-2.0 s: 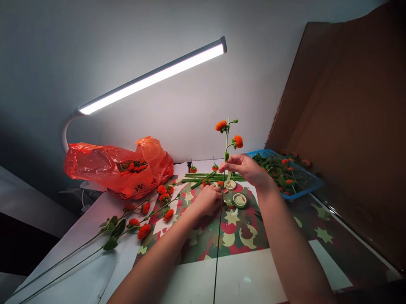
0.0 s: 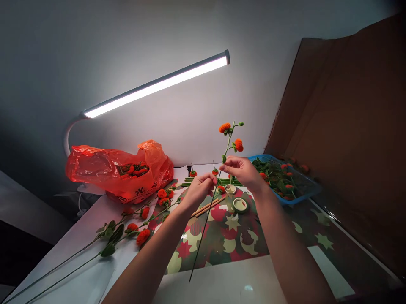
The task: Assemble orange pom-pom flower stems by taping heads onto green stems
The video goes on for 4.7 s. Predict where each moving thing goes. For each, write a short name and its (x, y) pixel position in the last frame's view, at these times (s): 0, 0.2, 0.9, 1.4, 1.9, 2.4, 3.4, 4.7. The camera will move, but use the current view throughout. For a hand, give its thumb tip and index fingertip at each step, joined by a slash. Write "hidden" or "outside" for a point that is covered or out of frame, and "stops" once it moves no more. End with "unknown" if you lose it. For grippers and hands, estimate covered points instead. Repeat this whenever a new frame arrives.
green wire stem with orange pom-pom flowers: (221, 169) (220, 170) (218, 172) (220, 172) (219, 170) (215, 171) (215, 170) (209, 169)
small green leaf: (218, 170) (219, 173) (223, 184) (226, 190) (219, 175) (214, 162) (212, 163) (208, 161)
left hand: (214, 182)/(217, 184) (219, 179)/(222, 180) (219, 174)/(219, 177) (222, 176)/(224, 180) (212, 172)/(212, 168) (213, 173)/(212, 170) (213, 176)/(216, 171) (209, 173)/(208, 169)
right hand: (219, 166)/(225, 172) (217, 166)/(223, 171) (219, 169)/(215, 173) (221, 172)/(217, 173) (219, 171)/(217, 172) (215, 169)/(212, 170) (216, 168)/(214, 171) (211, 169)/(205, 166)

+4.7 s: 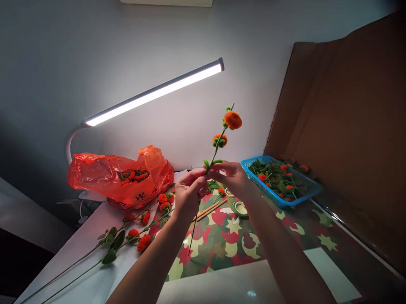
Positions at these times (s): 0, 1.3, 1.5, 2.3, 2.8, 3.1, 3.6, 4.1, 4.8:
small green leaf: (207, 165) (214, 166) (214, 165) (217, 168) (213, 167) (215, 165) (207, 162) (206, 162) (214, 163)
left hand: (207, 176)/(207, 173) (212, 176)/(210, 177) (212, 178)/(211, 176) (212, 177)/(210, 180) (210, 180)/(206, 186) (212, 179)/(212, 186) (208, 172)/(208, 179) (209, 171)/(207, 181) (211, 179)/(211, 191)
right hand: (209, 173)/(204, 170) (212, 172)/(208, 172) (211, 172)/(209, 172) (211, 175)/(212, 177) (212, 182)/(208, 179) (214, 179)/(211, 179) (207, 171)/(205, 172) (207, 172)/(207, 170) (215, 173)/(212, 177)

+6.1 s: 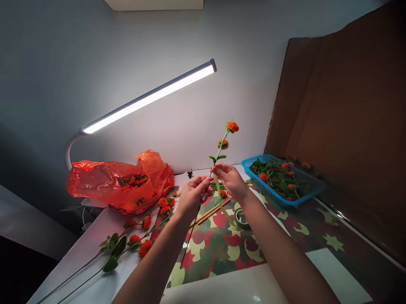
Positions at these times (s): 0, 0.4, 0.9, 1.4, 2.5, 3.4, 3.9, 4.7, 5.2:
green wire stem with orange pom-pom flowers: (211, 175) (215, 174) (214, 178) (213, 179) (214, 178) (205, 186) (202, 190) (201, 189) (212, 181)
small green leaf: (213, 159) (218, 156) (213, 160) (212, 156) (213, 161) (200, 172) (196, 178) (194, 179) (212, 162)
left hand: (213, 179)/(213, 183) (216, 181)/(216, 183) (215, 182)/(217, 187) (214, 180)/(216, 187) (217, 183)/(216, 190) (204, 180)/(204, 177) (196, 180)/(197, 178) (198, 180)/(197, 178) (215, 186)/(214, 191)
right hand: (212, 168)/(211, 170) (214, 171)/(216, 172) (213, 173)/(211, 174) (215, 172)/(212, 175) (213, 175)/(214, 179) (204, 189)/(208, 193) (201, 195)/(204, 199) (199, 193)/(206, 197) (210, 176)/(211, 181)

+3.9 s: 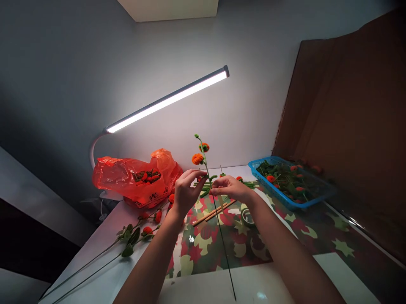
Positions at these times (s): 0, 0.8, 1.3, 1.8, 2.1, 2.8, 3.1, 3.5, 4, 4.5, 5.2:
green wire stem with orange pom-pom flowers: (211, 187) (210, 187) (221, 179) (224, 180) (223, 179) (237, 173) (232, 175) (226, 177) (225, 178) (224, 178) (222, 177)
small green leaf: (206, 176) (204, 177) (221, 161) (226, 159) (220, 159) (232, 156) (229, 157) (224, 159) (222, 159) stops
orange pom-pom flower head: (232, 192) (232, 192) (232, 192) (232, 192) (232, 192) (231, 188) (223, 165) (221, 165) (221, 167) (219, 170) (219, 166)
left hand: (205, 178)/(207, 176) (208, 178)/(207, 176) (223, 184)/(223, 189) (225, 188)/(226, 191) (224, 185)/(227, 188) (229, 191)/(226, 197) (226, 177)/(228, 180) (225, 178)/(224, 177) (225, 179)/(223, 179) (226, 181)/(225, 180) (225, 182)/(223, 176)
right hand: (210, 192)/(213, 196) (209, 190)/(215, 195) (220, 175)/(220, 179) (225, 179)/(220, 182) (224, 178)/(223, 182) (236, 174)/(238, 179) (230, 174)/(233, 178) (225, 174)/(226, 178) (224, 175)/(226, 179) (222, 176)/(225, 180) (221, 174)/(220, 175)

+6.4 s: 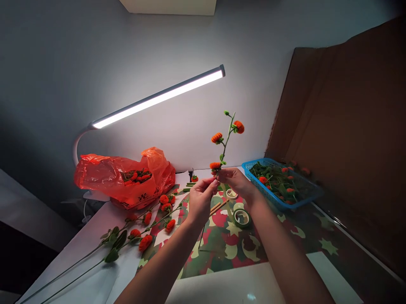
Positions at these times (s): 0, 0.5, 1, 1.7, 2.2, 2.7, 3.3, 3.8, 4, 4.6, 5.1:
orange pom-pom flower head: (216, 166) (220, 163) (221, 164) (224, 164) (225, 161) (216, 159) (219, 164) (224, 163) stops

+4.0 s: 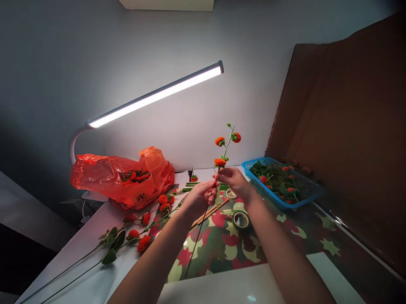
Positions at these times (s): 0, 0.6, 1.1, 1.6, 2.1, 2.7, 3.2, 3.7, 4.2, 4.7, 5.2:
green wire stem with orange pom-pom flowers: (216, 178) (215, 177) (211, 175) (213, 177) (215, 177) (213, 176) (212, 175) (210, 177) (212, 175) (209, 175) (206, 173)
small green leaf: (223, 156) (228, 154) (218, 150) (223, 155) (231, 153) (229, 150) (231, 150) (223, 153) (225, 150) (220, 144) (215, 143)
orange pom-pom flower head: (219, 162) (221, 164) (222, 161) (221, 162) (219, 159) (221, 159) (225, 160) (223, 163) (214, 157) (223, 158) (217, 154)
left hand: (216, 180)/(218, 187) (213, 180)/(215, 188) (211, 178)/(214, 185) (215, 181)/(214, 185) (217, 180)/(217, 185) (214, 178)/(214, 185) (213, 178)/(211, 185) (213, 180)/(213, 183) (214, 180)/(214, 185) (210, 177)/(210, 183) (207, 175)/(206, 182)

